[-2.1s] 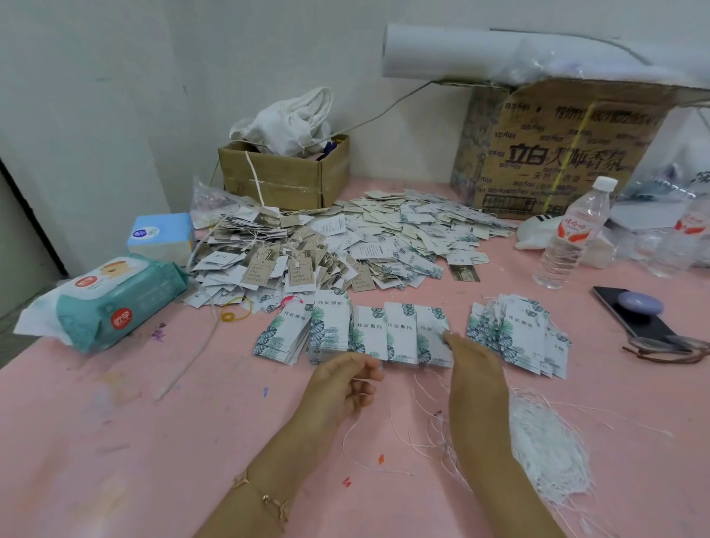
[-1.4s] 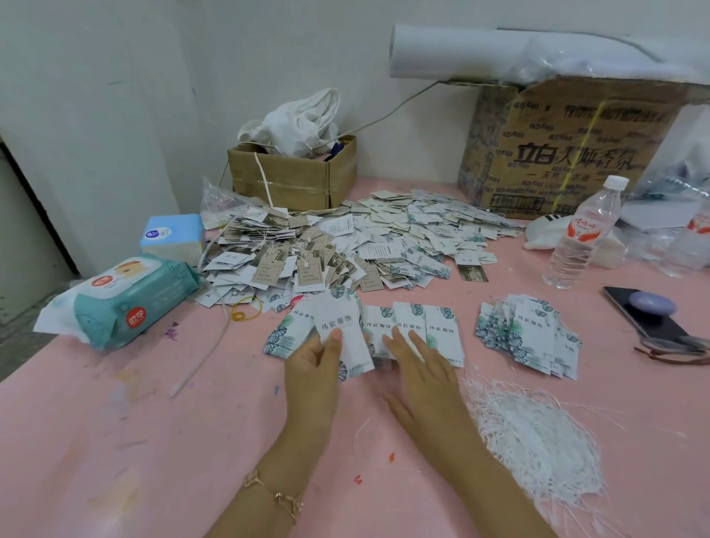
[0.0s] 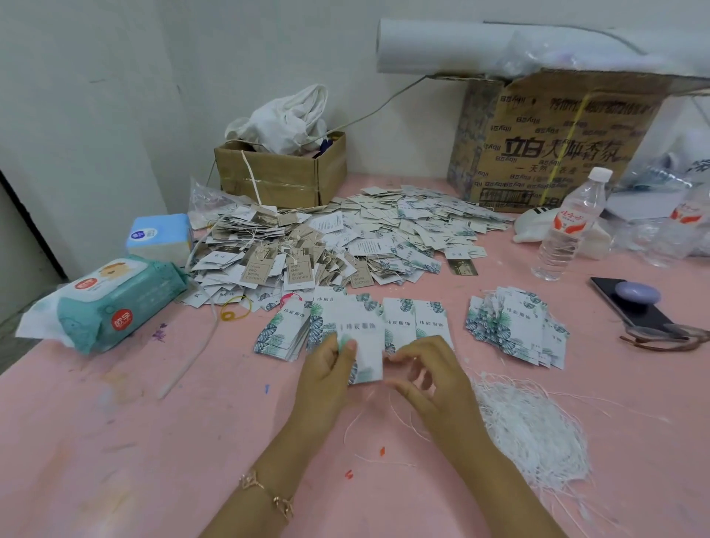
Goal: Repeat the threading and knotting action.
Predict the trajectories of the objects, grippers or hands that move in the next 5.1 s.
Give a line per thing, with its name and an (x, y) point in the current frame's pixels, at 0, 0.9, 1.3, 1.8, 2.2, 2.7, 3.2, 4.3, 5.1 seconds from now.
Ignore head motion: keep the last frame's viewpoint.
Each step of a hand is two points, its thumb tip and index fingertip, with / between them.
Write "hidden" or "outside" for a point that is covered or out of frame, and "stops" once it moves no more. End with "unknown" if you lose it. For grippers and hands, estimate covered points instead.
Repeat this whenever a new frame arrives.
leaf-print paper tag set: (362, 342) (348, 333) (352, 335) (357, 338) (371, 384) (343, 334) (346, 336) (385, 370) (390, 382)
thin white string: hidden hidden hidden (411, 408) (413, 374) (396, 359) (394, 360) (414, 345) (412, 350)
left hand: (352, 342)/(366, 339) (352, 345)/(376, 331) (354, 352)/(381, 349) (358, 362)/(386, 358) (408, 391)/(408, 373) (372, 346)/(377, 349) (370, 347)/(381, 351) (397, 381)/(378, 312) (391, 367)/(410, 352)
right hand: (382, 379)/(388, 361) (396, 403)/(403, 397) (417, 393)/(420, 398) (418, 402)/(418, 403) (421, 377)/(420, 392) (421, 361)/(413, 365) (413, 361)/(423, 340) (419, 355)/(415, 352) (417, 358)/(413, 350)

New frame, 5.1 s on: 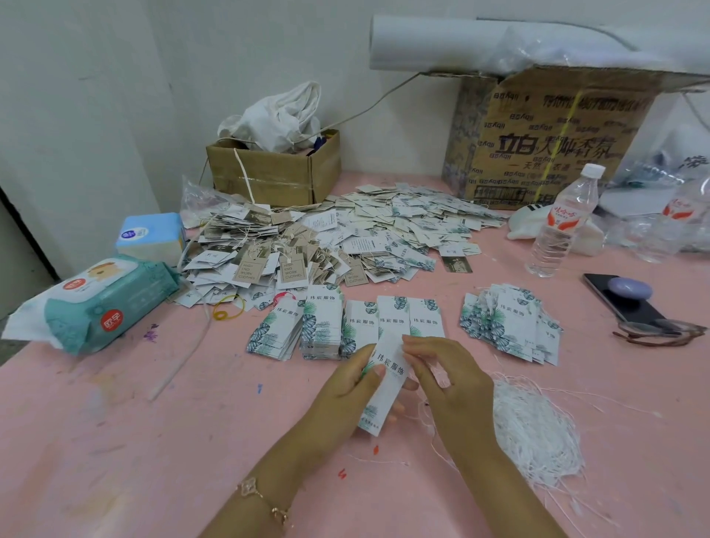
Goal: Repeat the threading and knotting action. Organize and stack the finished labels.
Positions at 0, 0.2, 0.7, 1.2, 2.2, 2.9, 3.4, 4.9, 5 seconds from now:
leaf-print paper tag set: (383, 380) (381, 379) (384, 362) (387, 362) (386, 365) (386, 366) (386, 376) stops
left hand: (384, 365)/(403, 350) (382, 363)/(399, 351) (383, 362)/(403, 338) (390, 369)/(410, 334) (391, 366)/(409, 337) (390, 367)/(410, 337) (393, 364)/(406, 341) stops

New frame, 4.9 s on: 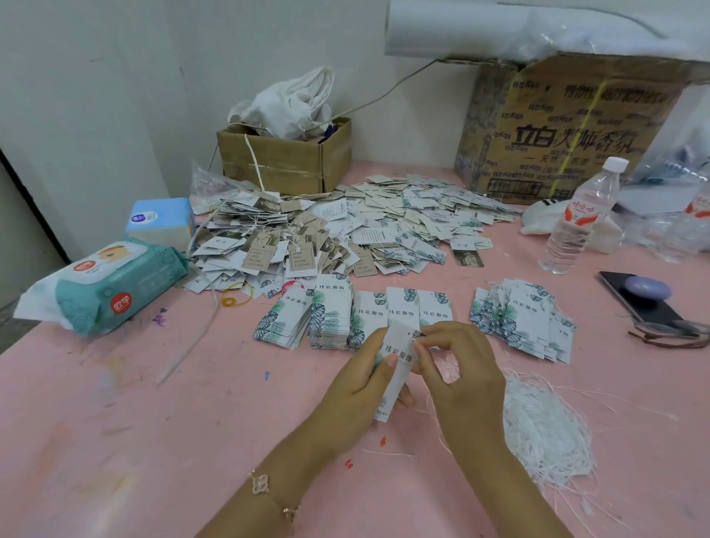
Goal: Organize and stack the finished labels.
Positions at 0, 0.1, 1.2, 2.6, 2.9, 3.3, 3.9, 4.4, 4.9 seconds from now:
leaf-print paper tag set: (393, 367) (394, 368) (399, 374) (366, 402) (365, 416) (364, 430) (368, 440) stops
thin white string: hidden hidden hidden (367, 341) (396, 358) stops
left hand: (396, 354)/(414, 334) (398, 355)/(418, 337) (407, 360)/(428, 342) (365, 327)/(367, 331) (363, 327)/(365, 331) (383, 339)/(385, 340) (391, 348)/(391, 343) (402, 354)/(399, 353) (399, 354)/(397, 352)
right hand: (417, 342)/(420, 343) (417, 344)/(419, 346) (404, 346)/(403, 354) (388, 364)/(388, 369) (421, 341)/(410, 328) (425, 343)/(428, 339) (417, 339)/(420, 320) (396, 355)/(400, 345) (398, 352)/(402, 346)

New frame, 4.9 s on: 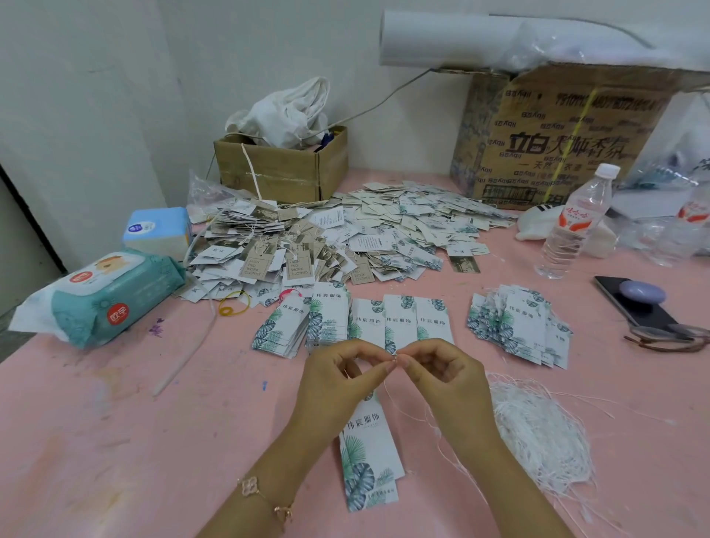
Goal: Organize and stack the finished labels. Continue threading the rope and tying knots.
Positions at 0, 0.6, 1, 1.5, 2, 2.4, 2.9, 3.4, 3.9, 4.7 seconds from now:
leaf-print paper tag set: (369, 450) (370, 452) (371, 448) (373, 448) (374, 453) (378, 454) (353, 408) (389, 342) (510, 299) (523, 321)
thin white string: (393, 366) (394, 367) (393, 367) (392, 378) (391, 382) (389, 372) (340, 343) (359, 319) hidden hidden
left hand: (396, 362)/(394, 361) (396, 364)/(395, 362) (401, 364)/(395, 358) (400, 382)/(391, 372) (403, 384)/(391, 376) (396, 372)/(393, 365) (322, 316)/(328, 322) (346, 327)/(357, 330) (379, 357)/(385, 361) (368, 351)/(376, 352)
right hand: (395, 360)/(399, 354) (394, 363)/(398, 357) (393, 362)/(395, 360) (392, 369)/(387, 371) (389, 371)/(393, 375) (394, 368)/(394, 364) (360, 421)/(357, 411) (400, 362)/(404, 361) (519, 313)/(519, 317) (391, 361)/(391, 318)

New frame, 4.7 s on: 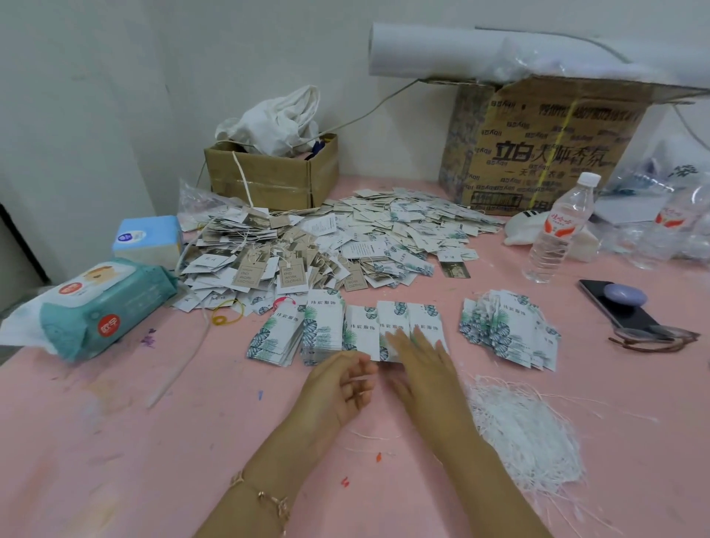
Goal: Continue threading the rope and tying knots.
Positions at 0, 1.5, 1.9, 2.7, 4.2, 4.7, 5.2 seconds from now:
leaf-print paper tag set: (323, 321) (332, 339) (336, 348) (359, 352) (366, 358) (362, 352) (321, 330)
thin white string: hidden hidden hidden hidden (390, 383) (396, 371) (391, 357)
left hand: (363, 358)/(372, 358) (326, 332)/(346, 325) (332, 341)/(346, 334) (357, 356)/(368, 338) (394, 394)/(401, 384) (392, 382)/(397, 384) (341, 338)/(350, 341)
right hand: (386, 367)/(385, 325) (385, 374)/(374, 347) (398, 358)/(393, 341) (376, 372)/(365, 361) (391, 383)/(391, 387) (415, 366)/(415, 366) (448, 344)/(448, 345)

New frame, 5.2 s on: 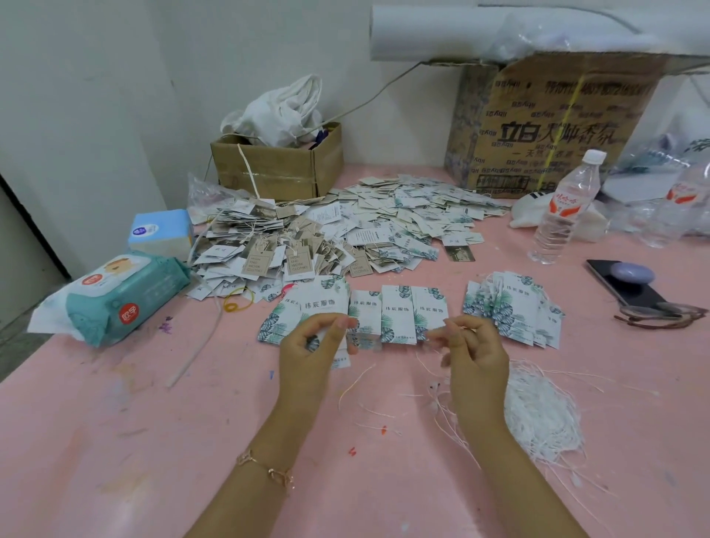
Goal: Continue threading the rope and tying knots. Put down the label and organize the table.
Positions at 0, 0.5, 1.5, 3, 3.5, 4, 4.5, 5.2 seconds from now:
leaf-print paper tag set: (326, 312) (337, 320) (388, 362) (391, 358) (398, 360) (389, 395) (385, 357) (367, 355)
thin white string: (394, 336) (413, 333) (419, 344) (413, 339) (426, 388) (415, 359) (405, 332) (411, 330)
left hand: (345, 319)/(354, 321) (365, 334)/(369, 340) (394, 361)/(407, 334) (389, 363)/(413, 325) (402, 366)/(416, 326) (401, 351)/(409, 356) (354, 327)/(356, 327) (341, 314)/(343, 312)
right hand: (449, 322)/(449, 323) (478, 317)/(474, 309) (424, 347)/(403, 320) (412, 342)/(414, 342) (417, 334)/(411, 344) (398, 349)/(400, 354) (428, 333)/(415, 330) (422, 332)/(423, 329)

